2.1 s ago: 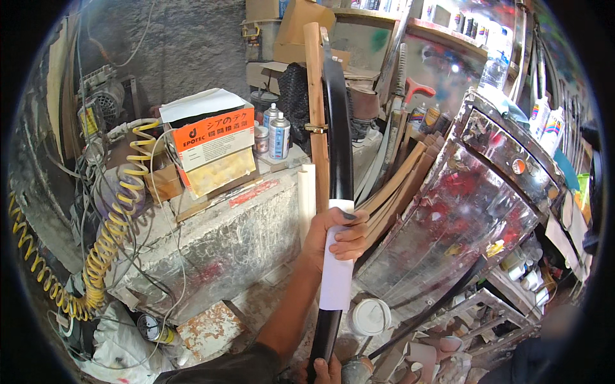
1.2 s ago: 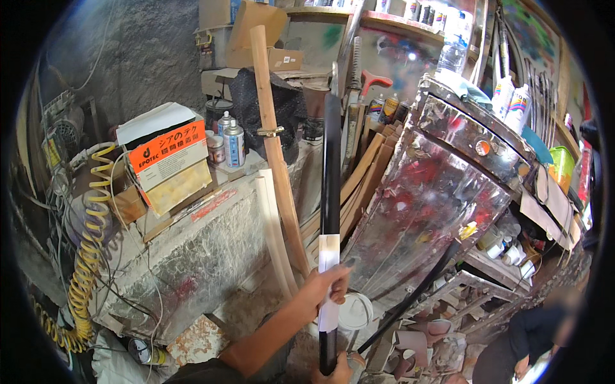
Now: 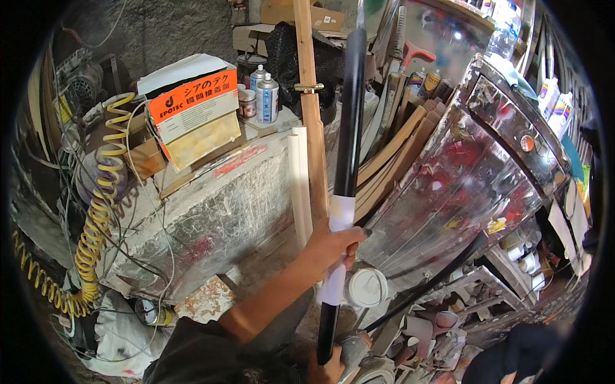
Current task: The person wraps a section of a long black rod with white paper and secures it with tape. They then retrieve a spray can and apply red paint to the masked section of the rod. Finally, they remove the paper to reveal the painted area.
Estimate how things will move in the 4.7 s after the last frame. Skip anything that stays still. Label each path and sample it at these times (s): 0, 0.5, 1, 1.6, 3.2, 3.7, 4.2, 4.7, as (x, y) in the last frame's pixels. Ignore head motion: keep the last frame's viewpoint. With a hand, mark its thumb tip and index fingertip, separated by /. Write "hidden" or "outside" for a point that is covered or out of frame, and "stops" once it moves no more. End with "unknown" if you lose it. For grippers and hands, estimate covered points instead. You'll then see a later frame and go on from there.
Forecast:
long black rod with white paper wrap: (341, 216) (351, 221) (418, 163) outside (574, 124) (521, 91) (498, 87) (502, 36)
white spray can with rainbow stripe: (258, 83) (258, 83) (258, 83) (258, 83) (258, 83) (258, 94) (248, 55) (257, 72)
left hand: (366, 232)/(354, 235) (370, 176)/(367, 182) (411, 201)/(431, 199) (517, 22)/(495, 44) (254, 94)/(251, 89) (256, 108)/(256, 103) (235, 73)/(246, 64) (250, 96)/(264, 91)
right hand: (309, 352)/(320, 347) (314, 353)/(333, 350) (357, 317)/(347, 318) (336, 325)/(332, 322) (495, 175)/(494, 185) (486, 104)/(488, 112) (481, 98)/(486, 102) (464, 81)/(472, 89)

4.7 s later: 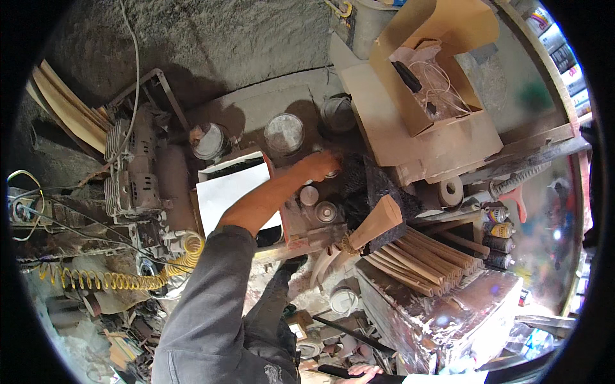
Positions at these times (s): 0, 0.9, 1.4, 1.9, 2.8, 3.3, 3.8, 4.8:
long black rod with white paper wrap: (461, 379) (450, 381) outside outside outside outside outside hidden
white spray can with rainbow stripe: (327, 212) (322, 232) (326, 226) (316, 234) (329, 210) (312, 207) (312, 223) (312, 223)
left hand: (318, 174)/(336, 168) (322, 243)/(323, 223) (295, 238)/(308, 208) (266, 243)/(288, 244) (315, 206)/(332, 195) (307, 211)/(307, 190) (430, 367)/(449, 360) (549, 131)/(555, 111)
right hand: (379, 368)/(367, 375) (370, 369)/(357, 375) (366, 375)/(362, 375) (361, 381)/(359, 379) outside outside outside (412, 350)/(408, 354)

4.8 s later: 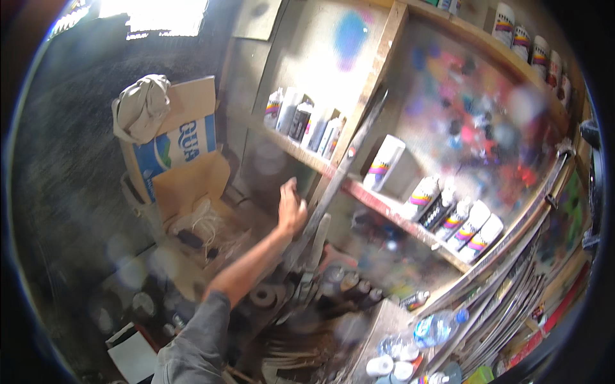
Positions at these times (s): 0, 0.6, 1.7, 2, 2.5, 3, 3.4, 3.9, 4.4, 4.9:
long black rod with white paper wrap: hidden hidden (357, 333) (347, 349) outside hidden hidden outside outside outside
white Diton can of red spray paint: (274, 107) (274, 104) (261, 105) (247, 216) outside hidden hidden hidden hidden hidden
left hand: (302, 202)/(298, 183) (278, 122)/(272, 106) (252, 102)/(240, 90) (213, 178)/(248, 175) outside unknown

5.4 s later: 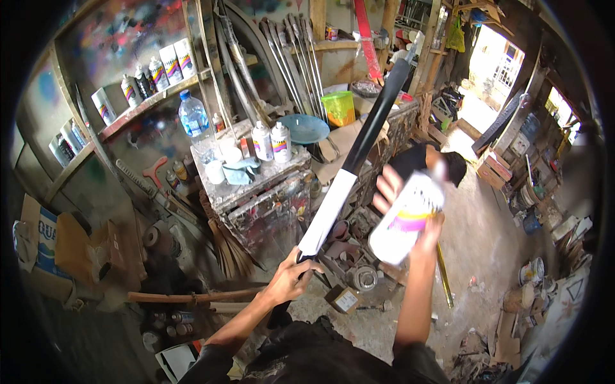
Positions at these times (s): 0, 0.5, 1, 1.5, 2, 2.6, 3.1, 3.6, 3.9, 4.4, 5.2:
long black rod with white paper wrap: (338, 189) (343, 193) (352, 185) (381, 182) (446, 178) (452, 144) (519, 157) (558, 313) (550, 337) (463, 377) outside
white Diton can of red spray paint: (408, 217) (383, 132) (395, 124) (427, 111) (519, 132) (484, 64) (567, 103) hidden hidden hidden outside
left hand: (314, 278)/(319, 265) (281, 244)/(326, 248) (338, 263)/(335, 272) (341, 238)/(325, 221) (328, 255)/(325, 256) (401, 222)/(392, 223) (346, 269)/(341, 312) (447, 343)/(440, 364) (492, 367)/(507, 352) outside/(416, 383) (435, 382)/(434, 380)
right hand: (416, 216)/(396, 188) (409, 115)/(367, 115) (421, 106)/(379, 103) (440, 87)/(436, 84) (542, 116)/(529, 105) (508, 37)/(500, 43) unknown

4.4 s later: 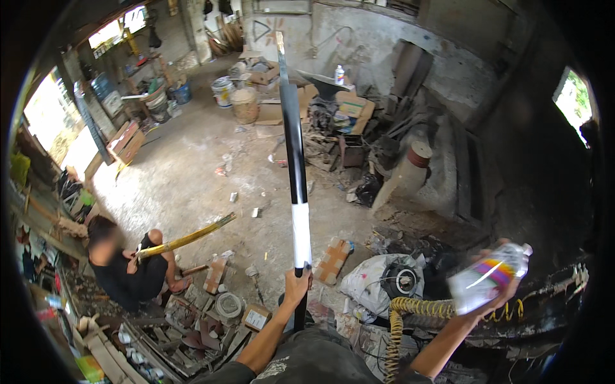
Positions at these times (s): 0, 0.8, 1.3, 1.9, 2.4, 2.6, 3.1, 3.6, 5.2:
long black rod with white paper wrap: (300, 213) (317, 188) (399, 167) (446, 131) (451, 98) (452, 93) (469, 96) (480, 120) (457, 118)
white Diton can of red spray paint: (488, 278) (359, 298) (410, 293) (471, 258) (424, 169) (417, 160) (430, 155) (492, 155) (504, 92)
left hand: (311, 267)/(309, 277) (309, 243)/(308, 242) (369, 200)/(363, 194) (411, 125)/(414, 115) (426, 93)/(424, 88) (423, 82)/(425, 79) (447, 87)/(449, 81) (451, 117)/(455, 119) (432, 123)/(436, 121)
right hand: (506, 274)/(492, 237) (390, 286)/(376, 266) (437, 283)/(437, 272) (477, 246)/(480, 248) (435, 161)/(441, 169) (426, 150)/(431, 158) (439, 149)/(444, 155) (497, 152)/(507, 159) (492, 94)/(500, 87)

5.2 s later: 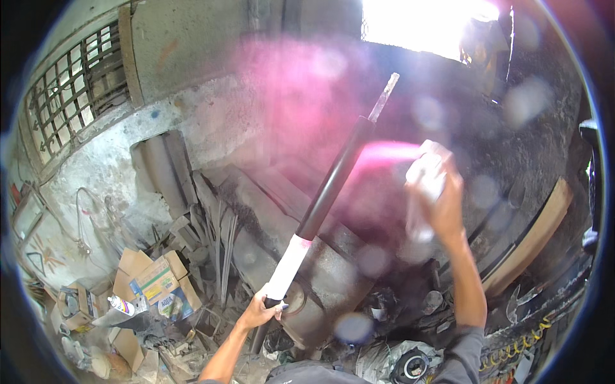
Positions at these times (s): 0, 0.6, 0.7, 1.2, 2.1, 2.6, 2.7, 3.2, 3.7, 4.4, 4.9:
long black rod with white paper wrap: (299, 247) (294, 249) (294, 249) (287, 250) (296, 250) (309, 241) (314, 240) (322, 254) (317, 256) (315, 250) (307, 244)
white Diton can of red spray paint: (425, 192) (417, 194) (421, 193) (404, 180) (327, 311) (340, 302) (430, 285) (359, 313) (408, 231) (343, 311) (336, 315)
left hand: (284, 306)/(282, 295) (281, 303)/(274, 296) (282, 304)/(273, 297) (273, 308)/(273, 306) (272, 302)/(265, 290) (283, 297)/(269, 285) (287, 298)/(272, 286) (282, 310)/(275, 294) (276, 314)/(272, 297) (278, 307)/(272, 295) (274, 301)/(266, 286)
right hand: (388, 220)/(399, 181) (399, 193)/(412, 168) (408, 186)/(429, 153) (393, 168)/(409, 138) (317, 319)/(305, 306) (326, 297)/(328, 267) (370, 315)/(387, 280) (351, 319)/(353, 291) (396, 240)/(410, 217) (339, 308)/(342, 297) (322, 319)/(325, 296)

